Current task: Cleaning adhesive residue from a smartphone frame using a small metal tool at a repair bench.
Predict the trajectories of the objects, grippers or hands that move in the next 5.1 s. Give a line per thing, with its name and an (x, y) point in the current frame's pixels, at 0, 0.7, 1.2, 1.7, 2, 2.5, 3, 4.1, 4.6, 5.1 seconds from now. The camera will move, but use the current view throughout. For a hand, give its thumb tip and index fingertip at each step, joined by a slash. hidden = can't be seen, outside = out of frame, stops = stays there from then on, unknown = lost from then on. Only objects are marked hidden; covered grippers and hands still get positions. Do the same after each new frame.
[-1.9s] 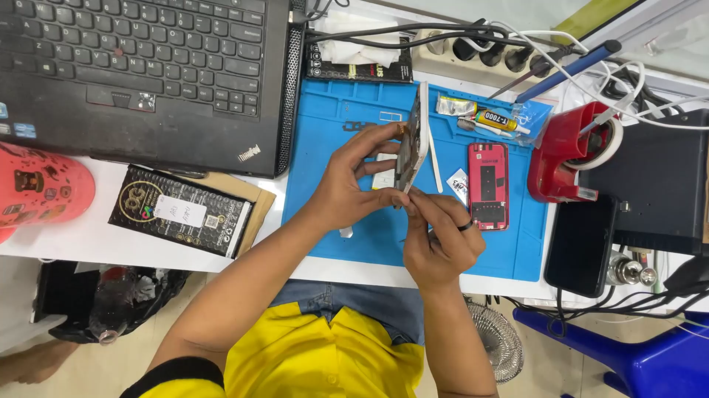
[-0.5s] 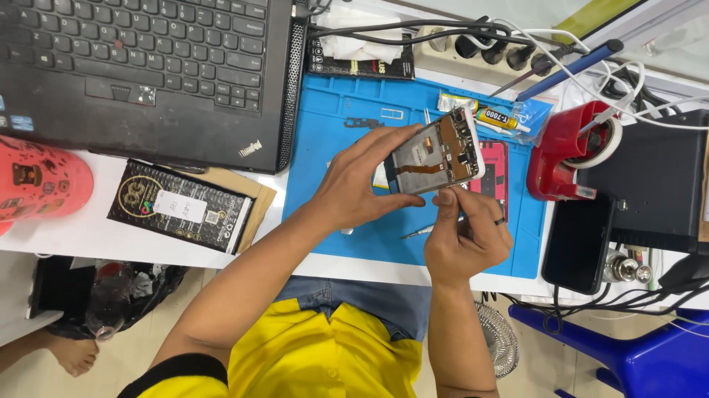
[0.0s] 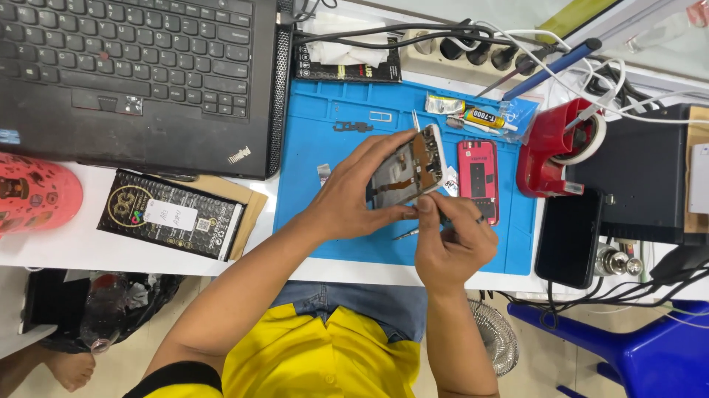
white smartphone with exposed back: (407, 169) (402, 185) (403, 185) (409, 184) (403, 182) (401, 181) (401, 183) (393, 204) (405, 192) (412, 188)
small thin metal pry tool: (442, 217) (430, 182) (429, 179) hidden hidden hidden (441, 186) hidden (436, 178) (439, 177)
left hand: (419, 210)/(412, 130) (400, 187)/(424, 181) (395, 192)/(418, 183) (402, 197)/(412, 182) (404, 192)/(411, 173) (405, 189)/(405, 170) (404, 191)/(408, 175) (403, 207)/(416, 204) (404, 198)/(413, 190) (411, 199)/(415, 183)
right hand: (430, 196)/(428, 198) (432, 167)/(425, 176) (438, 166)/(431, 177) (427, 182)/(417, 196) (433, 174)/(423, 183) (441, 169)/(429, 171) (445, 174)/(425, 188) (445, 192)/(430, 206) (449, 177)/(435, 187) (454, 184)/(438, 191)

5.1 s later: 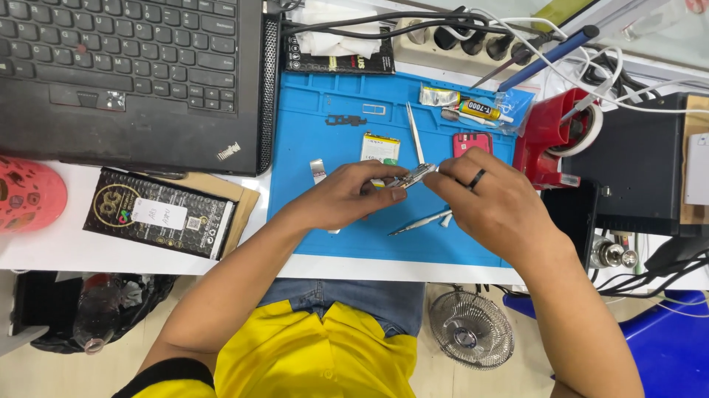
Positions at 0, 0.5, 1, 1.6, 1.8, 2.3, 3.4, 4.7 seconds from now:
white smartphone with exposed back: (407, 180) (398, 195) (397, 183) (378, 126) (379, 130) (384, 142) (373, 208) (376, 210)
small thin metal pry tool: (434, 168) (430, 179) (425, 190) (407, 178) (408, 179) (403, 171) (390, 164) (398, 180)
left hand: (405, 191)/(410, 174) (394, 214)/(421, 174) (396, 204)/(415, 153) (390, 170)/(369, 90) (388, 174)/(370, 94) (395, 185)/(377, 101) (380, 169)/(403, 221) (371, 197)/(395, 223)
right hand: (449, 175)/(434, 182) (435, 182)/(423, 196) (423, 176)/(403, 191) (394, 159)/(395, 153) (397, 166)/(398, 160) (406, 172)/(409, 171) (395, 187)/(388, 173) (409, 176)/(403, 180)

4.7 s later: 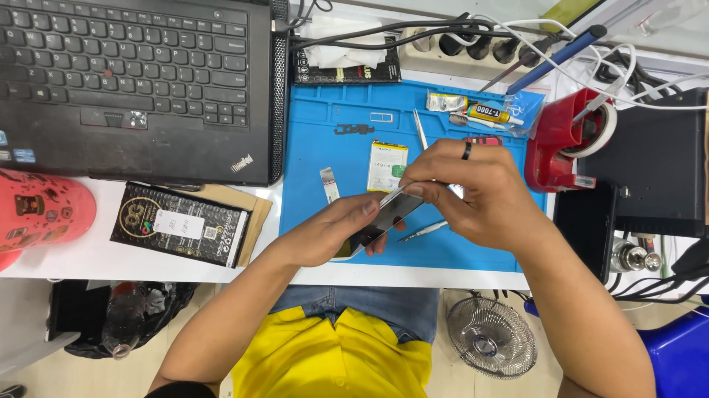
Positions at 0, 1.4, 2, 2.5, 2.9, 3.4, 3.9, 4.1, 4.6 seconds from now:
white smartphone with exposed back: (382, 217) (372, 220) (377, 237) (388, 261) (389, 269) (390, 273) (383, 260) (383, 255) (385, 270)
small thin metal pry tool: (401, 187) hidden (399, 232) (412, 265) (413, 275) (414, 277) (414, 246) (414, 255) (413, 276)
left hand: (376, 204)/(401, 229) (364, 207)/(400, 198) (364, 230)/(403, 225) (371, 255)/(404, 247) (374, 265)/(406, 253) (378, 268)/(416, 263) (369, 258)/(410, 251) (366, 257)/(404, 247) (368, 279)/(400, 254)
right hand: (412, 183)/(406, 187) (401, 188)/(385, 204) (407, 212)/(393, 233) (423, 243)/(418, 270) (428, 252)/(419, 280) (425, 256)/(418, 280) (430, 237)/(414, 255) (423, 234)/(408, 252) (434, 261)/(409, 271)

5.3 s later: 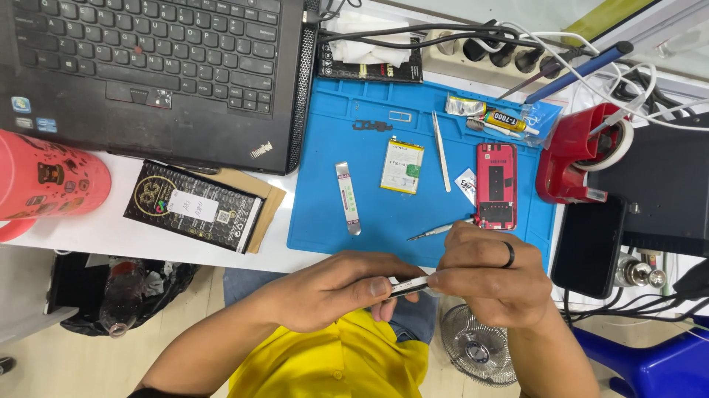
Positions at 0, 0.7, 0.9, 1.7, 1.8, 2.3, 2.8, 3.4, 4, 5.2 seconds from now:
white smartphone with exposed back: (401, 287) (401, 307) (400, 309) (400, 305) (399, 304) (394, 292) (405, 308) (405, 297) (402, 292) (403, 309)
small thin metal pry tool: (435, 297) (439, 321) (439, 327) (438, 324) (439, 323) (431, 327) (422, 330) (441, 287) (434, 290) (435, 322)
left hand: (389, 282)/(428, 275) (389, 307)/(429, 292) (390, 312)/(429, 295) (387, 317)/(427, 292) (385, 317)/(427, 291) (387, 304)/(418, 272) (396, 311)/(423, 302) (390, 303)/(425, 281) (381, 294)/(428, 277) (372, 320)/(428, 289)
right hand: (457, 279)/(431, 283) (450, 309)/(438, 312) (448, 313)/(439, 318) (439, 312)/(442, 308) (454, 327)/(446, 313) (448, 317)/(426, 295) (432, 323)/(429, 323) (454, 292)/(444, 290) (448, 276)/(438, 278) (448, 304)/(442, 308)

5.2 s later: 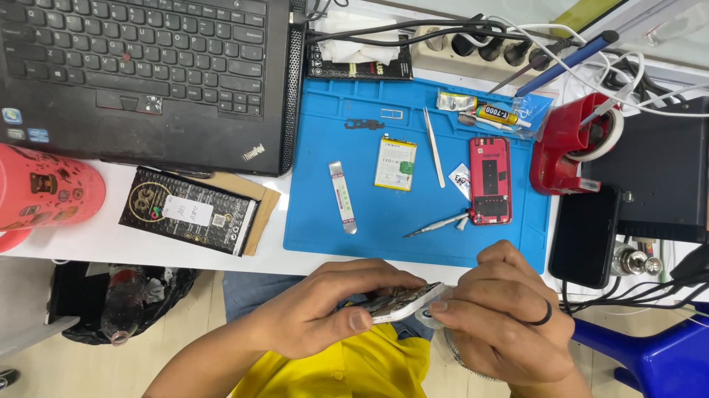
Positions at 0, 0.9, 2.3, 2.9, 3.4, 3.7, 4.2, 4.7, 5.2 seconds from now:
white smartphone with exposed back: (397, 303) (387, 310) (393, 301) (385, 300) (392, 293) (382, 286) (372, 303) (376, 296) (376, 306)
small thin metal pry tool: (430, 315) (427, 310) hidden hidden (426, 278) (425, 278) (424, 278) (428, 276) (428, 287)
left hand: (365, 314)/(422, 283) (376, 318)/(420, 288) (381, 313)/(419, 286) (384, 312)/(413, 287) (382, 302)/(415, 279) (364, 292)/(408, 268) (358, 331)/(400, 269) (349, 307)/(407, 276) (340, 317)/(410, 286)
right hand: (443, 298)/(436, 302) (461, 311)/(429, 317) (415, 301)/(416, 292) (440, 298)/(417, 316) (437, 280)/(429, 284) (439, 268)/(417, 272) (437, 291)/(418, 291) (439, 280)/(415, 284) (437, 299)/(424, 298)

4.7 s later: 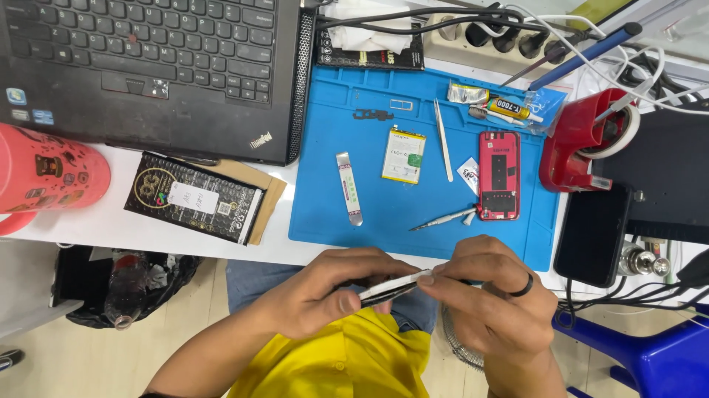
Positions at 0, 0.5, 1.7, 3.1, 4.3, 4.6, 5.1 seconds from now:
white smartphone with exposed back: (383, 290) (384, 300) (362, 236) (384, 160) (379, 149) stops
small thin metal pry tool: (436, 271) (437, 282) (412, 196) (437, 138) (424, 131) (415, 139) (411, 139)
left hand: (357, 300)/(414, 270) (348, 310)/(418, 280) (342, 211)/(395, 236) (380, 141)/(415, 148) (375, 117)/(404, 153) (378, 114)/(391, 141) (368, 114)/(397, 143)
right hand: (448, 275)/(424, 278) (447, 295)/(433, 293) (420, 198)/(412, 193) (454, 131)/(435, 133) (429, 127)/(420, 136) (412, 137)/(411, 152) (411, 138)/(406, 151)

